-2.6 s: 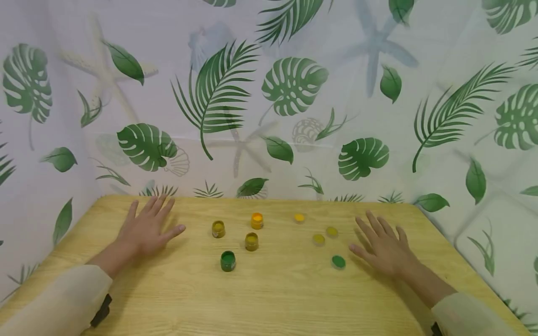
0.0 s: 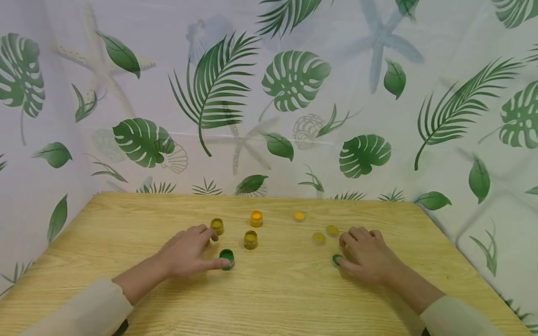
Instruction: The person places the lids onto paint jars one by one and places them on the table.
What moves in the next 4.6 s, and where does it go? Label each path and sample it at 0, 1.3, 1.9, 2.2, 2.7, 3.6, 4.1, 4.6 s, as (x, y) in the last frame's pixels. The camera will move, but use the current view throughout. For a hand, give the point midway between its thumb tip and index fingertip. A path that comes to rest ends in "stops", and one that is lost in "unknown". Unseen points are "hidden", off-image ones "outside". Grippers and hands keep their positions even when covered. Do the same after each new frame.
green paint jar: (226, 259) (227, 258) (227, 259) (228, 259) (236, 259) (268, 262) (271, 266) (274, 271)
green jar lid: (337, 260) (340, 260) (340, 259) (339, 258) (323, 256) (302, 259) (294, 258) (295, 257)
left hand: (235, 244) (238, 254) (239, 253) (240, 253) (247, 253) (275, 258) (276, 260) (279, 264)
right hand: (342, 247) (342, 255) (343, 253) (342, 253) (328, 250) (306, 253) (300, 252) (301, 251)

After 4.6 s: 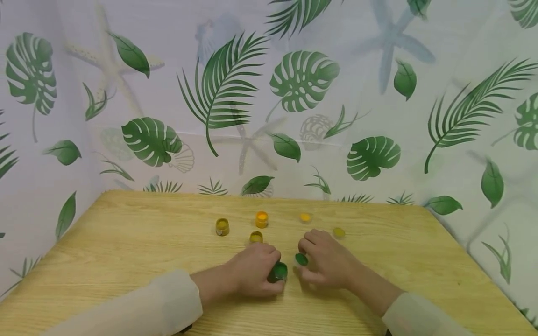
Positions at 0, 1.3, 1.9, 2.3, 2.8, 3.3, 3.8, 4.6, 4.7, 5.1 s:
green paint jar: (279, 273) (274, 268) (275, 271) (276, 270) (277, 269) (277, 266) stops
green jar lid: (301, 259) (284, 261) (281, 265) (281, 265) (281, 263) (281, 262) stops
right hand: (307, 253) (293, 256) (289, 260) (288, 260) (290, 259) (290, 259) (288, 253) stops

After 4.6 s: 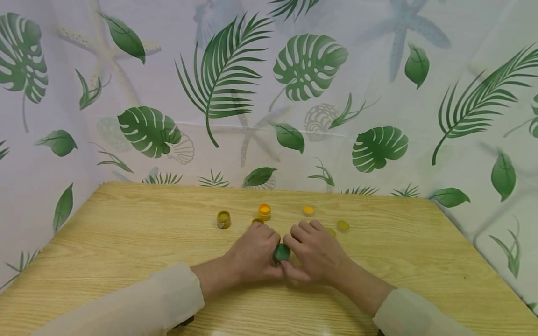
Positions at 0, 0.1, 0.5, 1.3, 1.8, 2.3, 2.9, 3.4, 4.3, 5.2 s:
right hand: (293, 246) (294, 247) (294, 248) (294, 247) (294, 247) (295, 251) (296, 257) (295, 251) (295, 257) (294, 251)

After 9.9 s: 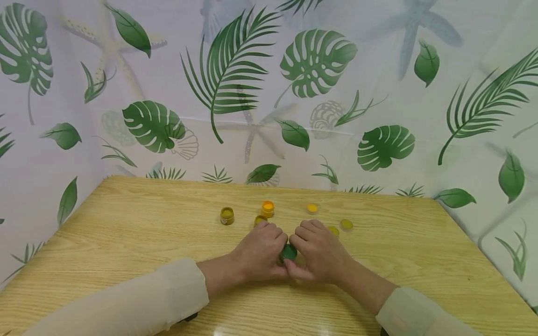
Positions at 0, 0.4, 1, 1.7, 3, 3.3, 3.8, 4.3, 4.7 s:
green paint jar: (286, 257) (286, 256) (286, 257) (288, 259) (287, 259) (287, 260) (288, 261) (276, 262) (252, 252)
green jar lid: (289, 251) (289, 251) (289, 252) (291, 255) (289, 254) (290, 256) (290, 258) (278, 258) (252, 248)
left hand: (294, 252) (293, 253) (294, 253) (295, 255) (294, 255) (295, 257) (294, 260) (281, 256) (259, 248)
right hand: (298, 247) (298, 249) (297, 246) (298, 250) (299, 249) (296, 248) (298, 253) (300, 250) (316, 245)

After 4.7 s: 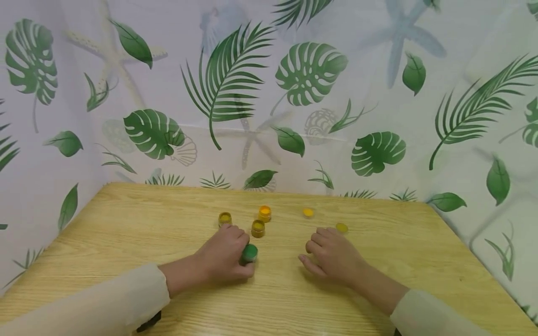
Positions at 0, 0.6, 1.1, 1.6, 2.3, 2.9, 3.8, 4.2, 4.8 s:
green paint jar: (249, 255) (209, 246) (177, 240) (173, 240) stops
green jar lid: (250, 251) (209, 241) (177, 235) (172, 237) stops
olive-yellow paint jar: (258, 229) (258, 229) (258, 229) (258, 229) (258, 229) (258, 229) (261, 230) (259, 237) (238, 252)
olive-yellow jar lid: (329, 234) (329, 234) (329, 234) (329, 234) (329, 234) (327, 234) (326, 235) (326, 237) (331, 251)
left hand: (256, 251) (221, 242) (193, 236) (192, 233) (229, 225) (261, 232) (267, 230) (265, 238) (248, 250)
right hand: (312, 248) (339, 247) (354, 247) (353, 244) (342, 239) (328, 232) (334, 233) (332, 235) (334, 247)

